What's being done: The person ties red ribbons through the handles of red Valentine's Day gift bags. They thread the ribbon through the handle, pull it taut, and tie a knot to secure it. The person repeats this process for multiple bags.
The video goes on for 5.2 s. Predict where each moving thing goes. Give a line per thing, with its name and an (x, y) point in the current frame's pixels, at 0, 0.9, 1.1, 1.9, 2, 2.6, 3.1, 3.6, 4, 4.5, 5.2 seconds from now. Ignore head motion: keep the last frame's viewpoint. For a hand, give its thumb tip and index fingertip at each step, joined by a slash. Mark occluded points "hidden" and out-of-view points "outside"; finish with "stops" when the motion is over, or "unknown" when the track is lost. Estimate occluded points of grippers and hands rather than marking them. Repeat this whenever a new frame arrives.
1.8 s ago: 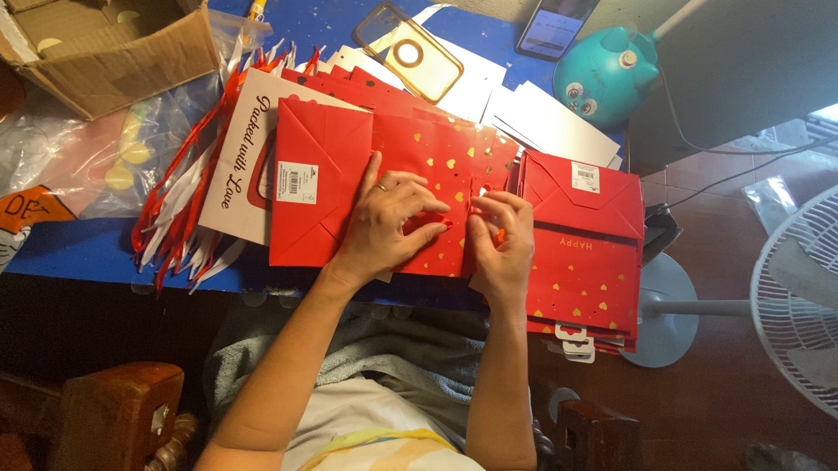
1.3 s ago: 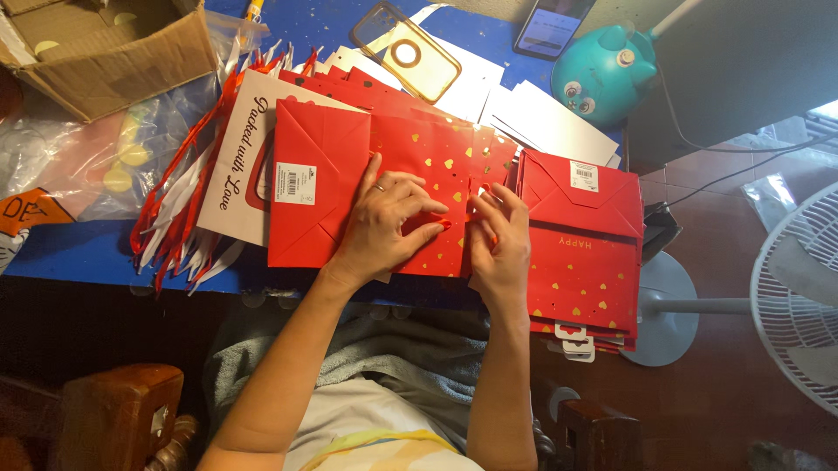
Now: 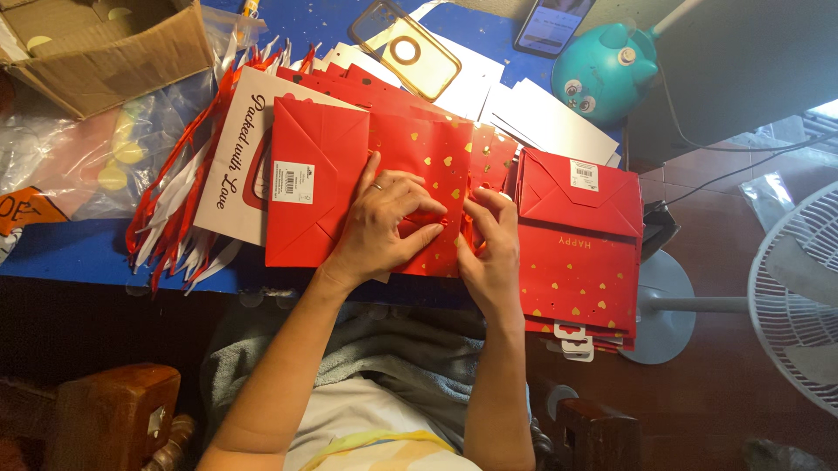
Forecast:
red ribbon: (469, 232) (477, 241) (478, 243) (447, 225) stops
right hand: (457, 234)/(462, 201) (457, 238)/(461, 212) (458, 231)/(454, 220) (457, 231)/(458, 220) (459, 230)/(463, 222) (449, 232)/(450, 220) stops

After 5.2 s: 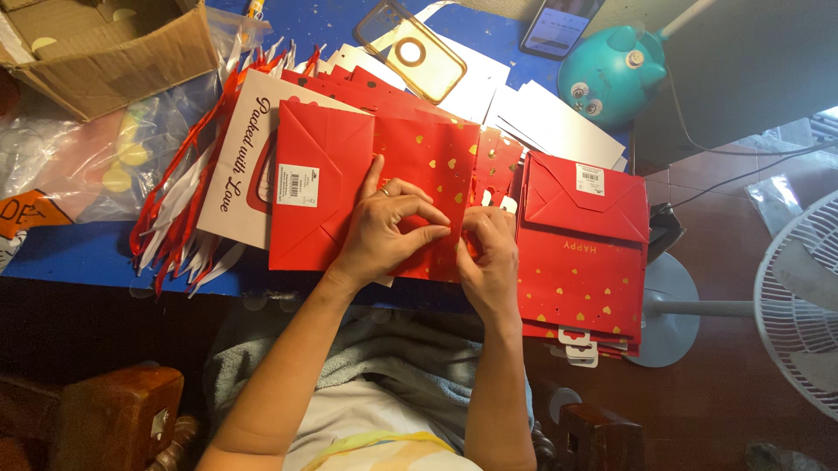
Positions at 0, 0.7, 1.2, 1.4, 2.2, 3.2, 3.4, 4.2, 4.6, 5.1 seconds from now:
red ribbon: (456, 228) (458, 230) (483, 241) (501, 229) (172, 98) hidden hidden hidden hidden hidden
left hand: (447, 236)/(442, 225) (450, 237)/(445, 230) (463, 229)/(460, 198) (450, 227)/(465, 171) (140, 171)/(117, 133) (370, 221)/(326, 163) (362, 223)/(343, 183) (363, 212)/(347, 182) (374, 219)/(351, 167) (376, 220)/(347, 152)
right hand: (458, 239)/(456, 229) (463, 236)/(460, 228) (499, 216)/(503, 200) (464, 211)/(467, 197) (236, 2)/outside (383, 188)/(378, 182) (382, 190)/(376, 184) (377, 186)/(385, 187) stops

